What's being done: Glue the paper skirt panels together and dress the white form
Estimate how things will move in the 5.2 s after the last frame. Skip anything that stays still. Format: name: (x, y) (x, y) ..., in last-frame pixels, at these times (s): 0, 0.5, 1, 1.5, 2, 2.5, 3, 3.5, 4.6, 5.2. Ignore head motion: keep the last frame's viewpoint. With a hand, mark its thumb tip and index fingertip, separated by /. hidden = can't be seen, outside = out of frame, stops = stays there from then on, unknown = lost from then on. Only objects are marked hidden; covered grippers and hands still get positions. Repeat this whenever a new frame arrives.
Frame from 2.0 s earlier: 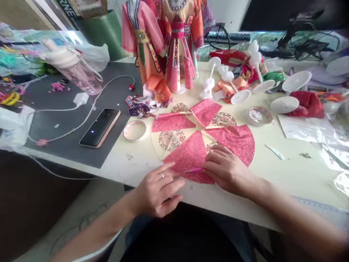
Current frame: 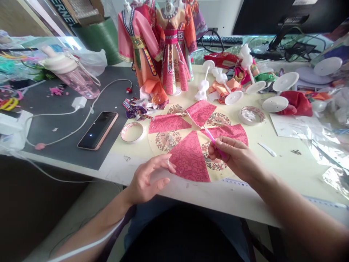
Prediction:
pink pen-shaped craft tool: (214, 142) (218, 140) (217, 136) (219, 134) (218, 135) (217, 134) (219, 152) (208, 178) (221, 137) (219, 141)
left hand: (167, 180)/(169, 156) (188, 168)/(188, 147) (183, 160)/(184, 151) (221, 196)/(227, 182) (223, 198)/(231, 179) (213, 179)/(219, 165) (207, 162)/(208, 156) (207, 165)/(210, 159) (176, 140)/(175, 125) (200, 139)/(204, 132)
right hand: (216, 141)/(213, 148) (218, 138)/(214, 145) (219, 143)/(220, 144) (221, 140)/(222, 140) (220, 141)/(221, 141) (221, 142)/(220, 141) (214, 158)/(211, 158) (213, 163)/(207, 163) (215, 140)/(215, 145) (211, 143)/(213, 147)

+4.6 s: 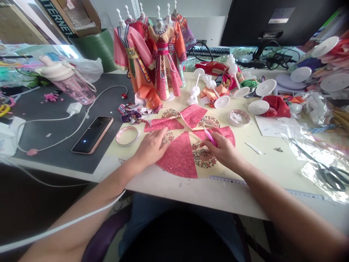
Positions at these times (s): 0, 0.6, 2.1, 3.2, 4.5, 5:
pink pen-shaped craft tool: (210, 138) (208, 141) (217, 134) (213, 136) (204, 145) (205, 145)
left hand: (169, 142)/(169, 128) (191, 140)/(195, 134) (186, 134)/(187, 134) (186, 137)/(192, 127) (185, 135)/(181, 121) (186, 136)/(181, 121)
right hand: (205, 141)/(205, 145) (201, 143)/(203, 147) (202, 141)/(199, 145) (201, 145)/(190, 140) (203, 147)/(201, 144) (205, 148)/(202, 145)

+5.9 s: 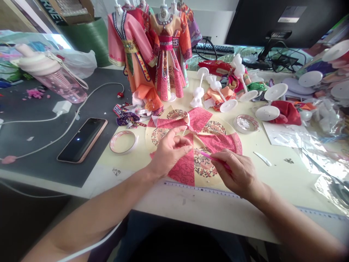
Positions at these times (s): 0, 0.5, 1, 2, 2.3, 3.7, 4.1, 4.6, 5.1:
pink pen-shaped craft tool: (214, 159) (228, 161) (226, 165) (220, 164) (221, 164) (218, 164) stops
left hand: (192, 146)/(186, 127) (195, 152)/(198, 138) (204, 173)/(216, 165) (205, 182)/(214, 175) (205, 182)/(214, 174) (205, 182)/(213, 174) (205, 181)/(213, 173) (206, 177)/(212, 168) (206, 177)/(212, 166)
right hand: (215, 161)/(212, 158) (230, 166)/(226, 161) (228, 169)/(225, 165) (225, 167)/(221, 166) stops

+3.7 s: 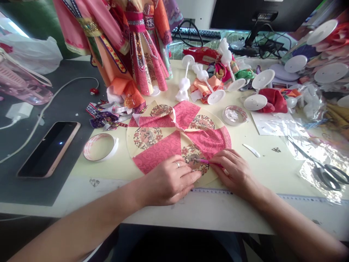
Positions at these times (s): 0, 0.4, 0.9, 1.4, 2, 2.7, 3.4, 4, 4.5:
pink pen-shaped craft tool: (207, 162) (208, 161) (207, 161) (207, 161) (208, 161) (211, 157) (212, 157) (220, 152) (223, 147)
left hand: (193, 185)/(201, 174) (193, 183)/(201, 173) (194, 178)/(200, 167) (194, 178)/(201, 165) (198, 181)/(203, 165) (194, 175)/(202, 163) (192, 173)/(205, 161) (193, 170)/(203, 158) (195, 176)/(204, 161)
right hand: (213, 164)/(210, 163) (215, 165)/(210, 164) (214, 165)/(211, 164) (215, 165)/(210, 164) (218, 165)/(212, 165) (220, 162)/(216, 162) (220, 162)/(217, 161) (224, 155)/(220, 153) (226, 151)/(224, 149)

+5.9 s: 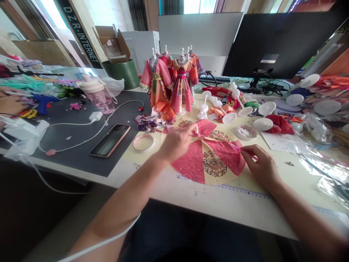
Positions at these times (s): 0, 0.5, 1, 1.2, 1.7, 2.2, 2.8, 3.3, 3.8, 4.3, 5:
pink pen-shaped craft tool: (239, 148) (239, 148) (240, 149) (239, 149) (240, 149) (238, 148) (239, 152) (230, 155) (212, 142) (219, 138) (215, 153)
round pink and cream paneled skirt: (203, 148) (203, 146) (204, 146) (204, 146) (204, 146) (203, 145) (205, 145) (201, 144) (202, 144) (203, 139) (203, 139)
left hand: (189, 135)/(196, 125) (164, 136)/(174, 127) (164, 136)/(176, 127) (165, 135)/(174, 126) (176, 132)/(179, 127) (198, 158)/(203, 140) (189, 152)/(195, 135) (181, 146)/(185, 128) (199, 147)/(202, 129) (198, 135)/(200, 133) (214, 154)/(215, 154)
right hand: (242, 152)/(241, 151) (242, 152)/(241, 150) (242, 152)/(241, 151) (242, 152)/(241, 151) (243, 151)/(240, 150) (239, 154)/(235, 147) (242, 157)/(237, 149) (236, 161)/(231, 156) (219, 146)/(213, 139) (223, 143)/(219, 139) (216, 155)/(210, 149)

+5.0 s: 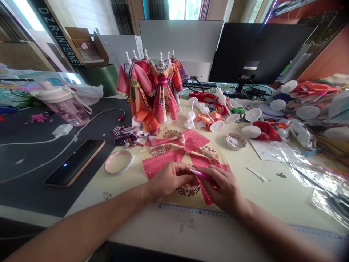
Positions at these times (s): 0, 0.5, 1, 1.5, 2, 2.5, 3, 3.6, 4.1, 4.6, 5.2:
left hand: (200, 178)/(202, 175) (200, 182)/(202, 177) (195, 177)/(199, 176) (196, 178)/(197, 179) (187, 166)/(190, 168) (192, 168)/(190, 161) (190, 167)/(186, 159) (186, 162)/(183, 153) (187, 163)/(184, 155) (187, 164)/(185, 155) (185, 161)/(183, 153)
right hand: (203, 176)/(195, 171) (202, 178)/(198, 178) (198, 179)/(199, 182) (199, 179)/(198, 182) (196, 179)/(203, 187) (198, 176)/(189, 168) (195, 185)/(187, 167) (205, 174)/(203, 172) stops

